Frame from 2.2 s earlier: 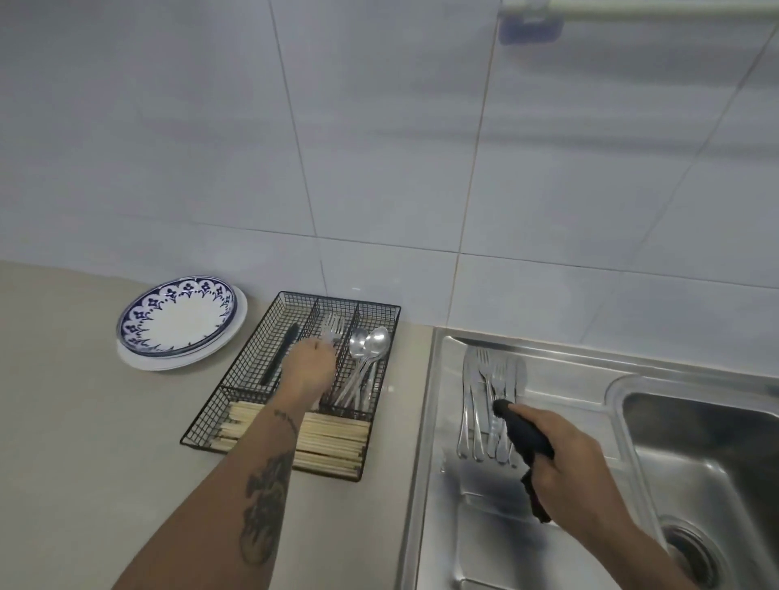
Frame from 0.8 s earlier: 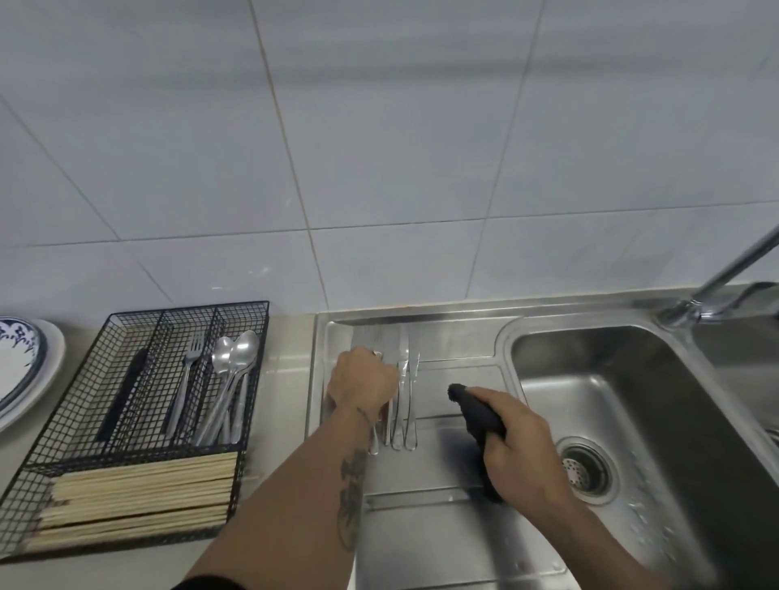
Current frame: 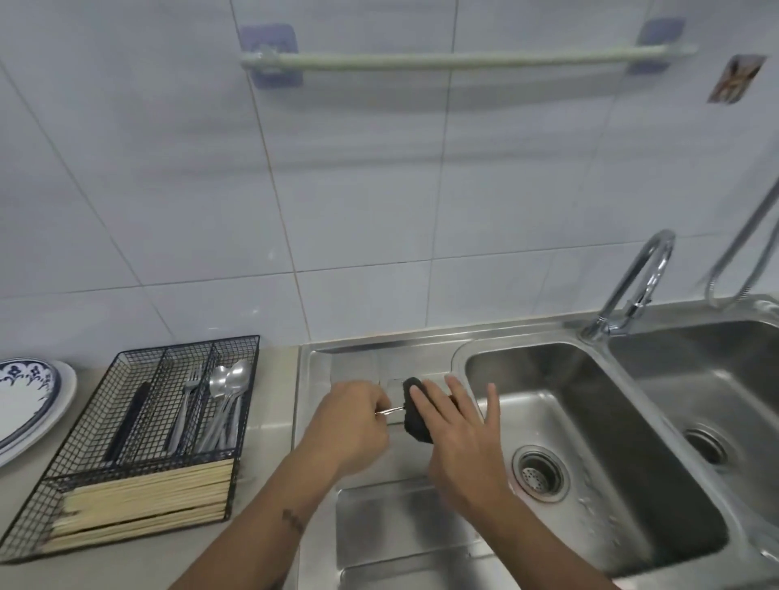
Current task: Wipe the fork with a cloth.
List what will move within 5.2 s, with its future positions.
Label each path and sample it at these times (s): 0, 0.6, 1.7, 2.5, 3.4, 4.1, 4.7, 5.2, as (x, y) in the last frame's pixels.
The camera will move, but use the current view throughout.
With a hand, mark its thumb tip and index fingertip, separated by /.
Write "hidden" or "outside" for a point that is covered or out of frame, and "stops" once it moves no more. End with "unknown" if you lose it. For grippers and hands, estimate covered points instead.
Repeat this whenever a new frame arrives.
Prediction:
black cloth: (417, 411) (484, 396) (458, 403) (427, 410) (414, 417) (372, 408) (391, 403) (419, 415)
steel fork: (392, 410) (411, 416) (386, 414) (365, 396) (351, 399) (174, 387) (181, 401) (187, 411)
left hand: (378, 413)/(392, 415) (383, 411)/(396, 413) (383, 419)/(391, 423) (371, 390)/(379, 394) (346, 390)/(359, 399) (175, 409)/(192, 405) (197, 395)/(209, 380) (360, 399)/(362, 401)
right hand: (440, 456)/(418, 396) (506, 434)/(485, 370) (474, 432)/(447, 379) (449, 440)/(422, 381) (437, 445)/(411, 385) (397, 431)/(361, 387) (411, 422)/(381, 383) (439, 436)/(413, 395)

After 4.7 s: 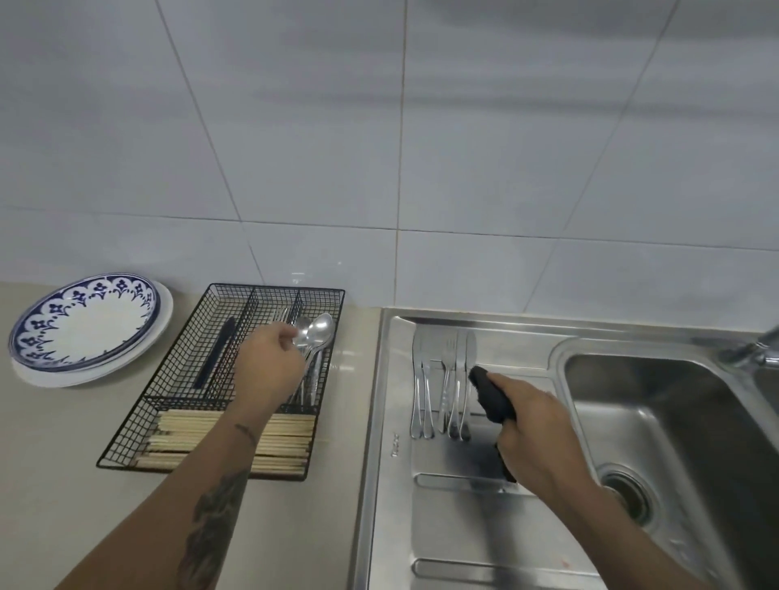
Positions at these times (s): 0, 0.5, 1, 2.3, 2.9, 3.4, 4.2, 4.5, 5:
black cloth: (492, 399) (523, 419) (522, 416) (610, 418) (566, 430) (517, 424) (532, 410) (519, 422) (526, 417)
steel fork: (446, 386) hidden hidden (509, 425) (487, 425) (472, 383) (469, 384) (460, 381) (417, 383)
left hand: (285, 344)/(296, 330) (444, 380)/(445, 382) (446, 370)/(439, 365) (493, 424)/(513, 440) (483, 427)/(494, 437) (482, 391)/(481, 389) (478, 376)/(478, 390) (459, 374)/(472, 387) (406, 368)/(417, 380)
right hand: (515, 425)/(482, 374) (545, 450)/(518, 395) (544, 444)/(520, 392) (649, 480)/(621, 384) (596, 484)/(565, 401) (548, 465)/(515, 382) (569, 459)/(533, 374) (551, 463)/(521, 379) (559, 456)/(528, 377)

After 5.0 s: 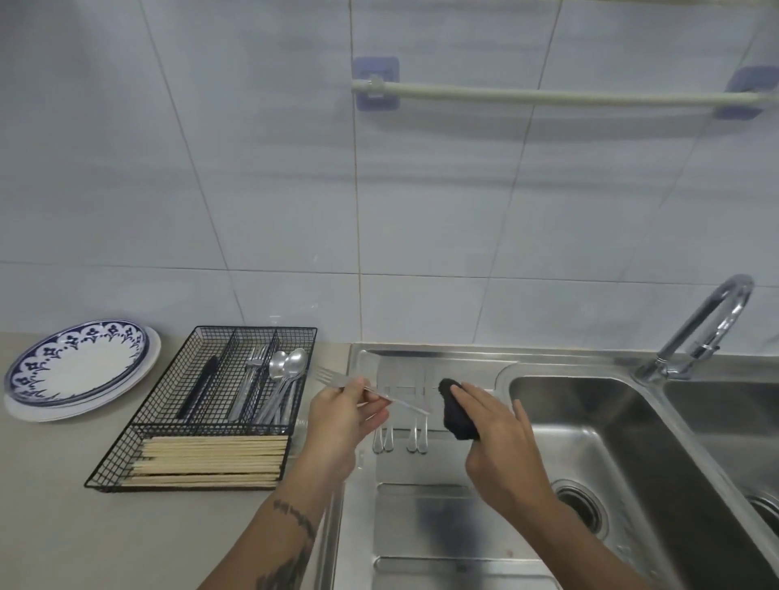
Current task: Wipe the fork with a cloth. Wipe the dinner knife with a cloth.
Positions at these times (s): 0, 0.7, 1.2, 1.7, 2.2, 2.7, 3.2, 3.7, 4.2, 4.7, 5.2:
black cloth: (456, 412) (442, 417) (458, 412) (483, 431) (476, 428) (449, 410) (481, 414) (468, 405) (485, 414) (469, 388) (470, 409)
steel fork: (371, 393) (239, 370) (246, 384) (246, 384) (246, 384) hidden hidden hidden hidden hidden hidden
steel dinner knife: (377, 420) (377, 420) (377, 420) (378, 381) (363, 387) (431, 401) (454, 398) (438, 394) (442, 407) (416, 384) (407, 386)
left hand: (362, 381)/(370, 390) (231, 378)/(232, 365) (325, 377)/(336, 371) (378, 412)/(369, 393) (352, 400)/(355, 386) (427, 396)/(429, 407) (452, 391)/(455, 399) (425, 385)/(439, 405) (429, 405)/(433, 423) (422, 391)/(425, 385) (411, 388)/(414, 383)
right hand: (483, 442)/(456, 380) (461, 440)/(424, 398) (475, 432)/(442, 392) (501, 457)/(471, 412) (493, 451)/(463, 410) (471, 451)/(448, 395) (489, 458)/(474, 394) (488, 455)/(460, 389) (508, 459)/(485, 396) (494, 419)/(471, 361) (488, 444)/(474, 375)

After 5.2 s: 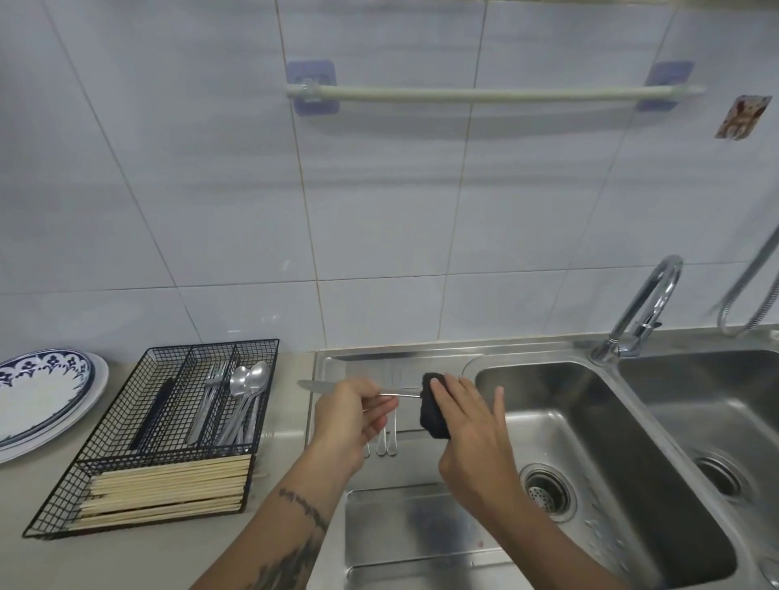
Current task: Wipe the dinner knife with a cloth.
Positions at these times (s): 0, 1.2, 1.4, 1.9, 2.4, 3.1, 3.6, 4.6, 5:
black cloth: (433, 408) (417, 416) (444, 412) (410, 414) (388, 412) (428, 413) (444, 425) (430, 401) (484, 409)
steel dinner knife: (371, 391) (360, 389) (318, 398) (167, 376) (154, 397) (152, 411) stops
steel dinner knife: (365, 415) (365, 415) (365, 415) (365, 415) (365, 415) (363, 395) (357, 401) (394, 394) (388, 399)
left hand: (374, 393)/(377, 387) (365, 386)/(371, 387) (315, 393)/(321, 397) (163, 384)/(170, 388) (142, 417)/(147, 404) (368, 415)/(360, 407) (355, 431)/(348, 407) (366, 389)/(378, 389) (356, 403)/(375, 400)
right hand: (453, 440)/(436, 374) (432, 442)/(415, 376) (469, 441)/(438, 387) (421, 419)/(386, 391) (401, 423)/(366, 391) (446, 427)/(411, 386) (458, 442)/(428, 398) (450, 447)/(428, 384) (505, 444)/(474, 382)

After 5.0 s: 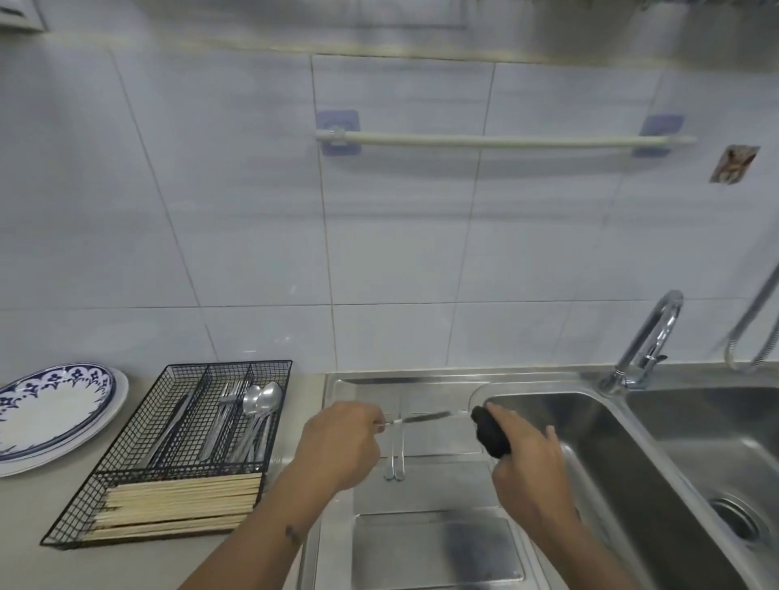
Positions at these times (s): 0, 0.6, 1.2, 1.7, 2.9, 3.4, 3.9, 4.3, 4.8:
black cloth: (491, 433) (429, 431) (438, 413) (432, 445) (431, 438) (413, 443) (402, 451) (420, 435) (464, 447)
steel dinner knife: (397, 421) (400, 433) (391, 431) (379, 424) (355, 418) (218, 430) (161, 412) (166, 419) (172, 427)
left hand: (367, 423)/(386, 421) (391, 425)/(394, 442) (394, 438)/(399, 438) (390, 418)/(396, 417) (361, 412)/(369, 420) (225, 421)/(233, 436) (162, 430)/(172, 427) (187, 410)/(198, 391) (389, 449)/(384, 447)
right hand: (511, 469)/(482, 406) (445, 476)/(417, 421) (466, 447)/(440, 388) (456, 482)/(430, 424) (455, 488)/(432, 424) (433, 463)/(395, 435) (412, 471)/(376, 436) (438, 454)/(400, 418) (483, 471)/(445, 428)

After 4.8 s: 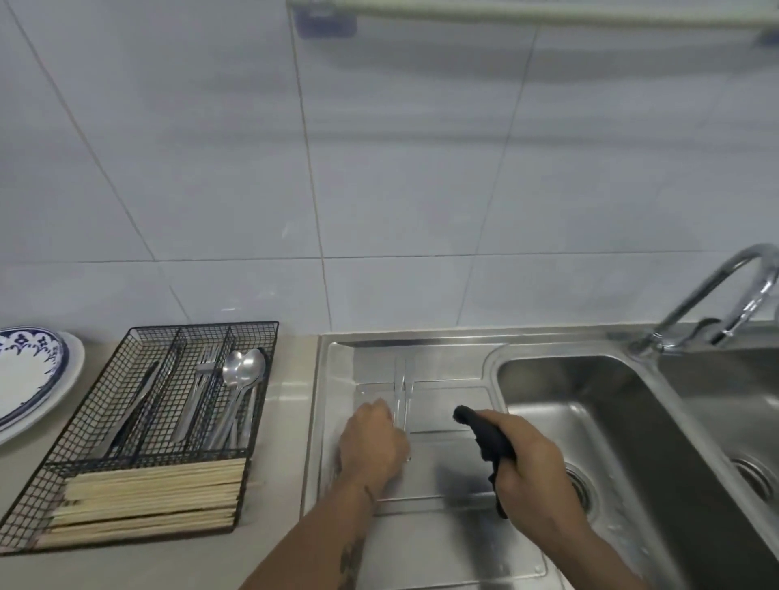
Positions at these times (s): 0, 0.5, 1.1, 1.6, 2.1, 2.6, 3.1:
black cloth: (489, 439) (485, 441) (431, 421) (467, 431) (444, 427) (489, 440) (430, 423)
steel dinner knife: (398, 395) (376, 404) (396, 423) (413, 410) (407, 416) (397, 439) (379, 404)
left hand: (395, 426)/(389, 422) (366, 433)/(362, 410) (383, 427)/(381, 426) (394, 416)/(391, 420) (396, 422)/(394, 444) (382, 444)/(390, 464) (400, 413)/(405, 414)
right hand: (510, 466)/(466, 417) (506, 468)/(465, 421) (460, 451)/(434, 407) (489, 471)/(458, 409) (463, 466)/(433, 414) (514, 476)/(476, 413) (458, 457)/(425, 390)

